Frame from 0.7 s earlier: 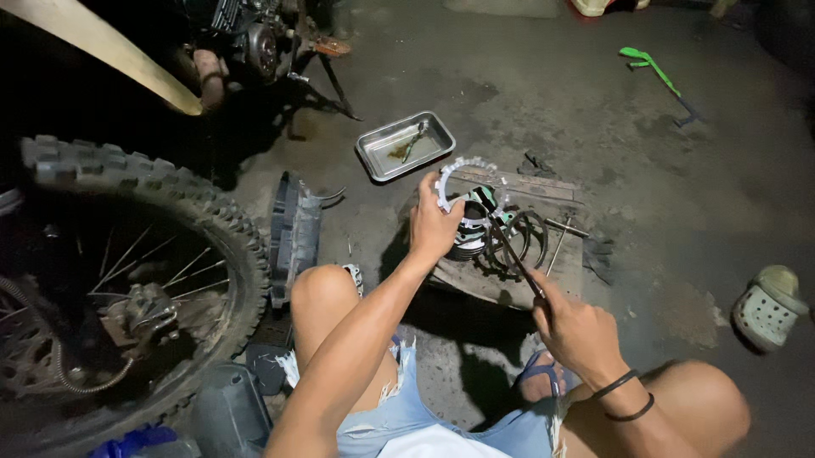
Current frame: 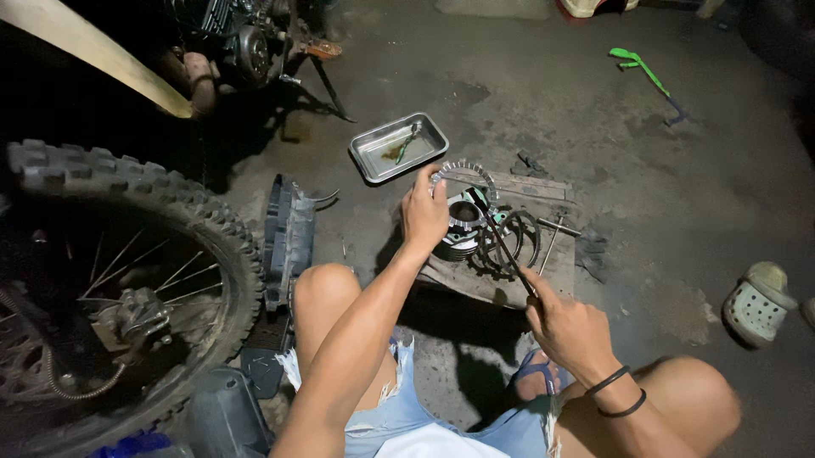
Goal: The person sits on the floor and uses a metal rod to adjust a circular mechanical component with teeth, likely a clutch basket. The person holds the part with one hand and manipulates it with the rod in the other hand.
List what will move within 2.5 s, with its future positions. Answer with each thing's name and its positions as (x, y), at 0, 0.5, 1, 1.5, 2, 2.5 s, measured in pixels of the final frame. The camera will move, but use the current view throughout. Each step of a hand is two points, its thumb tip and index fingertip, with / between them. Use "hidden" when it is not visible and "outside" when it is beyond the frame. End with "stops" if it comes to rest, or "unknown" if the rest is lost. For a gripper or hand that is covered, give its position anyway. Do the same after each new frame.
toothed clutch plate ring: (463, 193) (460, 193) (479, 212) (500, 205) (493, 201) (444, 174)
rusty flat metal rod: (511, 257) (524, 260) (573, 225) (569, 226) stops
left hand: (441, 182)/(440, 168) (445, 179)/(437, 170) (453, 230)/(462, 240) (464, 241)/(464, 252) (460, 238)/(462, 249) (420, 185)/(413, 180)
right hand: (533, 306)/(525, 268) (540, 302)/(536, 263) (588, 278)/(588, 244) (582, 278)/(580, 244) stops

